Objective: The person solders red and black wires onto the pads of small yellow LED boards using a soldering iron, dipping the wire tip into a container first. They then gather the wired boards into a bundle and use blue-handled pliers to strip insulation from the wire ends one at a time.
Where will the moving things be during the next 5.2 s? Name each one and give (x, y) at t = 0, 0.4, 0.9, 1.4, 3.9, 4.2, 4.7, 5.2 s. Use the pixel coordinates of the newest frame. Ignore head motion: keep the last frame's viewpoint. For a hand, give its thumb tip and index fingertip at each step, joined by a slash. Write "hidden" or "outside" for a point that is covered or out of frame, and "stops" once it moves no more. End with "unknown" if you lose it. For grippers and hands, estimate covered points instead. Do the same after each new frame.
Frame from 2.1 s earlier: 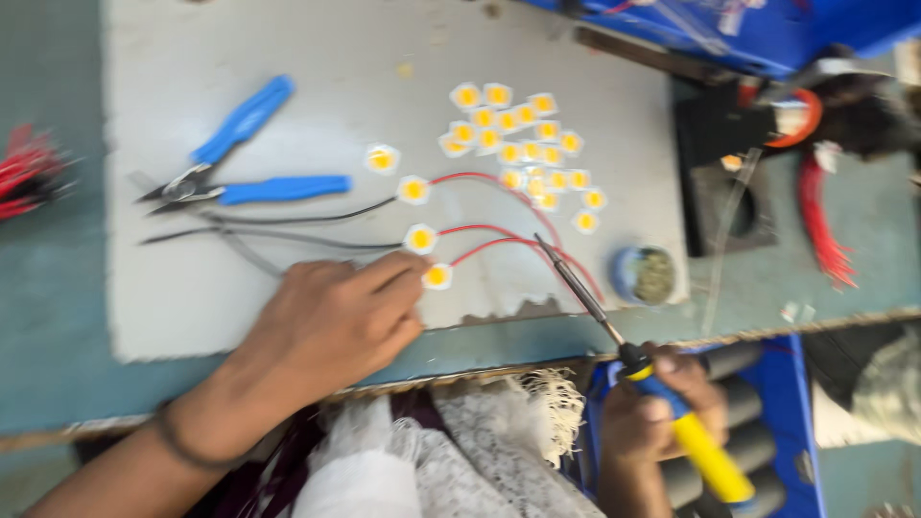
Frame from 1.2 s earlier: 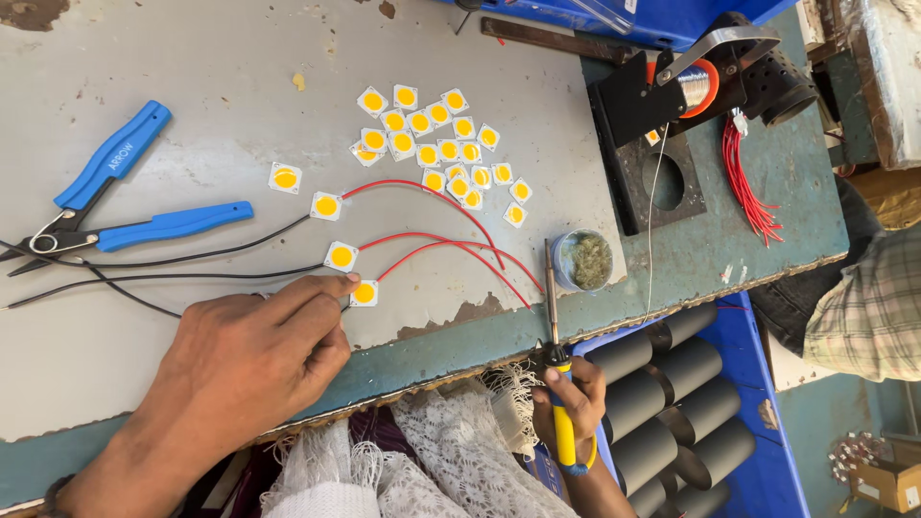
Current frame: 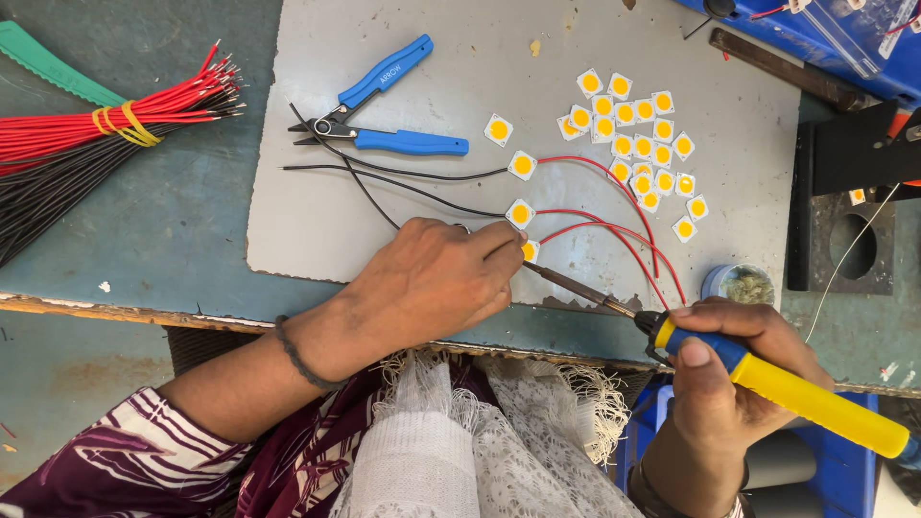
yellow and blue soldering iron: (698, 345) (693, 345) (698, 342) (773, 355) hidden (861, 412) outside hidden
banded bundle of red and black wires: (108, 135) (108, 135) (108, 135) (108, 135) (53, 107) outside (155, 229) (156, 269)
LED board with red and black leads: (528, 252) (526, 254) (526, 252) (521, 221) hidden hidden hidden hidden
left hand: (495, 278)/(491, 263) (497, 281)/(493, 264) (498, 286)/(494, 264) (496, 254)/(487, 240) (139, 128)/(61, 52) (70, 182)/(21, 163) (189, 244)/(154, 217) (230, 244)/(184, 220)
right hand: (693, 342)/(694, 324) (687, 341)/(688, 323) (699, 338)/(694, 324) (819, 384)/(799, 350) (780, 357)/(761, 347) (867, 454)/(843, 428) outside (829, 323)/(826, 245)

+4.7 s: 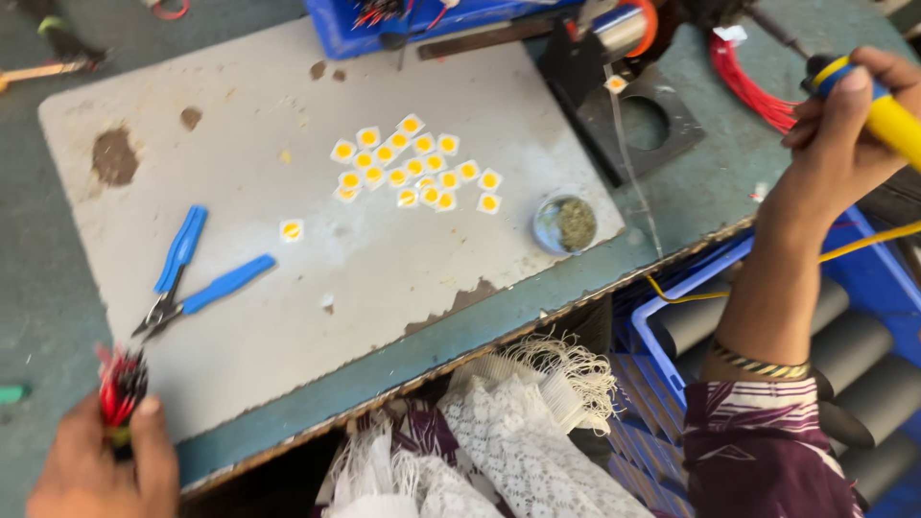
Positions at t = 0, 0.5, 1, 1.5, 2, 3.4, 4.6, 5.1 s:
banded bundle of red and black wires: (119, 417) (110, 444) (86, 448) (86, 450) (95, 451) (295, 463) (335, 427) (335, 431)
pile of small yellow LED boards: (413, 164) (413, 164) (372, 159) (356, 215) (414, 222) stops
left hand: (152, 413)/(116, 410) (162, 393)/(113, 397) (129, 403)/(81, 392) (132, 404)/(86, 395) (143, 405)/(94, 391) (261, 444)/(294, 393) (288, 407)/(314, 351) (298, 401)/(323, 346)
right hand: (852, 86)/(848, 73) (579, 167)/(559, 112) (346, 190)/(344, 119) (293, 272)/(259, 191) (377, 298)/(348, 270) outside (326, 397)/(319, 385) (326, 391)/(312, 391)

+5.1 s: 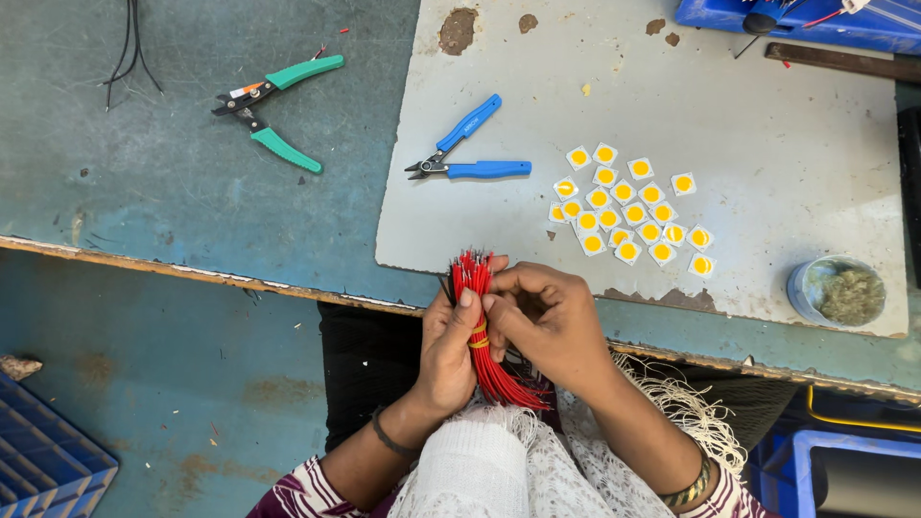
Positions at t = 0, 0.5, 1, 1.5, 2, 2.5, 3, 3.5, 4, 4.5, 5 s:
banded bundle of red and black wires: (478, 335) (481, 337) (488, 326) (481, 321) (464, 324) (496, 343) (499, 345) (501, 337) (507, 339) (518, 347) (520, 348)
small bunch of loose red wires: hidden hidden (508, 268) (510, 288) (508, 293) (597, 275) (813, 283) (600, 318) (581, 312) (589, 307) (589, 303)
left hand: (468, 292)/(502, 264) (482, 297)/(495, 279) (491, 287)/(487, 278) (476, 291)/(475, 285) (480, 315)/(470, 306) (519, 339)/(504, 324) (494, 315)/(500, 303) (472, 298)/(518, 278) (482, 300)/(521, 272) (519, 324)/(537, 291) (521, 323)/(544, 310)
right hand: (491, 300)/(480, 293) (488, 295)/(493, 302) (503, 282)/(503, 290) (492, 303)/(502, 286) (498, 304)/(484, 300) (640, 247)/(620, 247) (903, 240)/(891, 268) (534, 328)/(536, 315) (519, 310)/(518, 293) (539, 307)/(533, 304) (545, 313)/(545, 307)

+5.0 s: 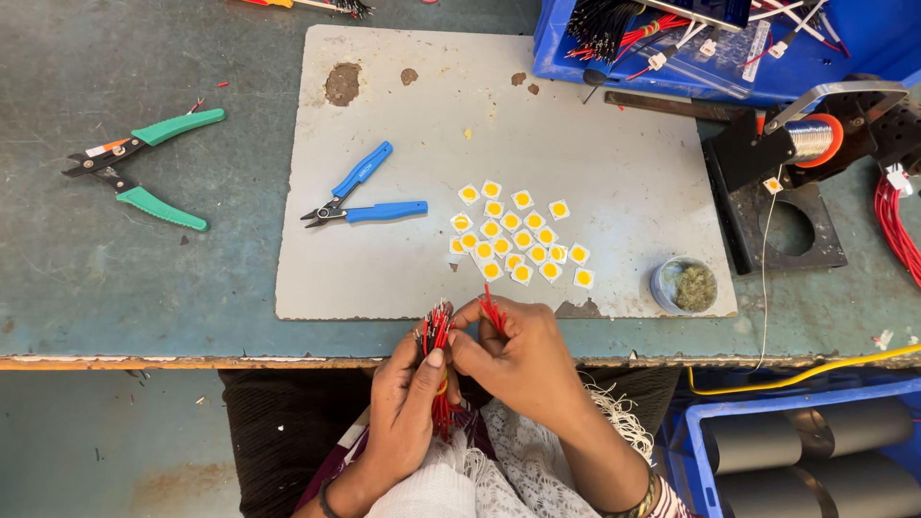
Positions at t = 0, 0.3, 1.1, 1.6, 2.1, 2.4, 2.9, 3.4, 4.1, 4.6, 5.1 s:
banded bundle of red and black wires: (439, 377) (430, 371) (431, 377) (449, 367) (446, 369) (446, 376) (444, 363) (454, 379) (450, 394) (449, 397) (441, 394)
small bunch of loose red wires: (497, 322) (480, 333) (718, 303) (525, 343) (511, 345) (506, 348) (499, 343) (698, 304) (529, 348) (526, 343) (518, 342)
left hand: (437, 351)/(458, 335) (419, 336)/(442, 315) (422, 340)/(447, 309) (418, 329)/(452, 328) (420, 344)/(454, 334) (429, 361)/(445, 318) (439, 337)/(452, 302) (446, 347)/(474, 321) (441, 359)/(475, 344) (444, 372)/(477, 358) (469, 382)/(463, 351)
right hand: (458, 338)/(458, 332) (441, 332)/(441, 339) (776, 282)/(734, 290) (463, 360)/(464, 347) (450, 349)/(451, 326) (463, 356)/(463, 339) (467, 334)/(466, 331) (737, 277)/(714, 284) (471, 354)/(470, 311) (491, 330)/(478, 333) (487, 322)/(475, 329)

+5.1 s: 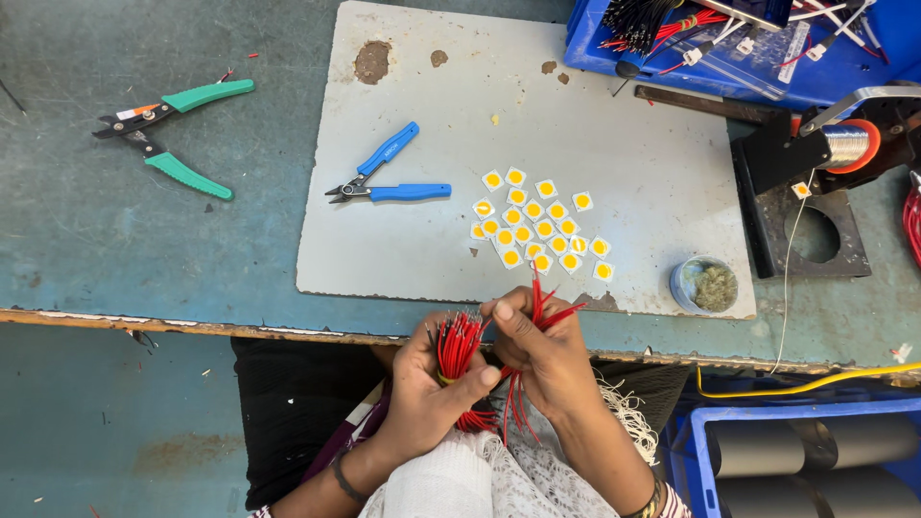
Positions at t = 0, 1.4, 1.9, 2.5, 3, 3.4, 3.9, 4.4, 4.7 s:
banded bundle of red and black wires: (456, 374) (443, 364) (456, 364) (458, 365) (459, 362) (461, 363) (456, 357) stops
small bunch of loose red wires: (535, 328) (745, 310) (538, 347) (530, 337) (530, 341) (526, 330) (526, 334) (534, 324) (523, 344)
left hand: (485, 364)/(480, 334) (456, 326)/(461, 328) (443, 330)/(473, 303) (451, 332)/(478, 312) (446, 324)/(477, 322) (448, 324)/(478, 316) (439, 317)/(470, 306) (453, 317)/(478, 311) (453, 315)/(477, 311)
right hand: (505, 306)/(492, 313) (763, 284)/(733, 289) (482, 346)/(479, 331) (465, 330)/(471, 280) (467, 332)/(467, 287) (474, 319)/(467, 287) (484, 322)/(476, 304) (474, 319)/(478, 273) (473, 319)/(474, 275)

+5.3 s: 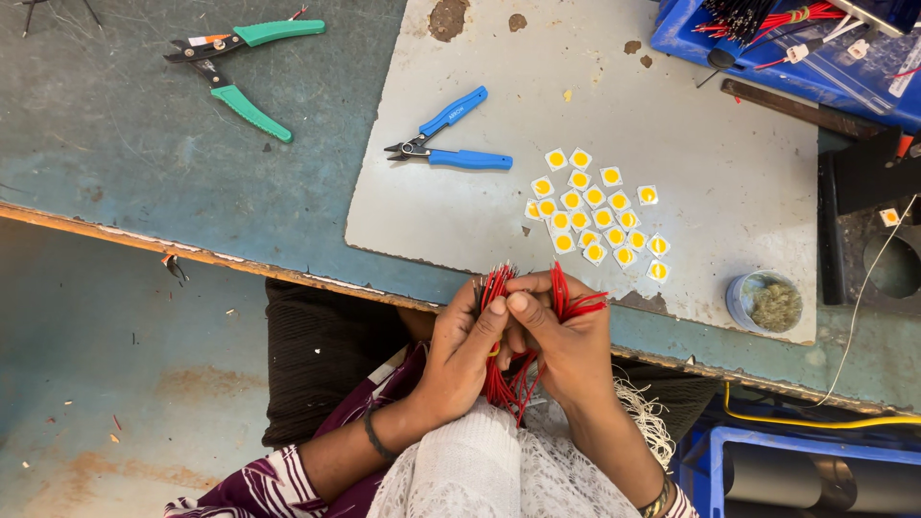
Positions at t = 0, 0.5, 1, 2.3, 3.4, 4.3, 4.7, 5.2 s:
banded bundle of red and black wires: (495, 342) (492, 344) (495, 345) (498, 348) (506, 349) (192, 202) stops
small bunch of loose red wires: (560, 317) (697, 310) (647, 316) (592, 334) (593, 361) (626, 325) (650, 328) (598, 372)
left hand: (497, 304)/(517, 303) (494, 302)/(515, 307) (496, 309)/(522, 305) (494, 307)/(526, 298) (503, 342)/(523, 323) (423, 264)/(431, 201) (607, 344)/(607, 309) (568, 391)/(556, 390)
right hand: (516, 297)/(511, 288) (748, 255)/(721, 286) (707, 276)/(658, 296) (525, 323)/(537, 275) (529, 351)/(553, 329) (561, 324)/(580, 317) (594, 307)/(610, 310) (613, 364)/(587, 368)

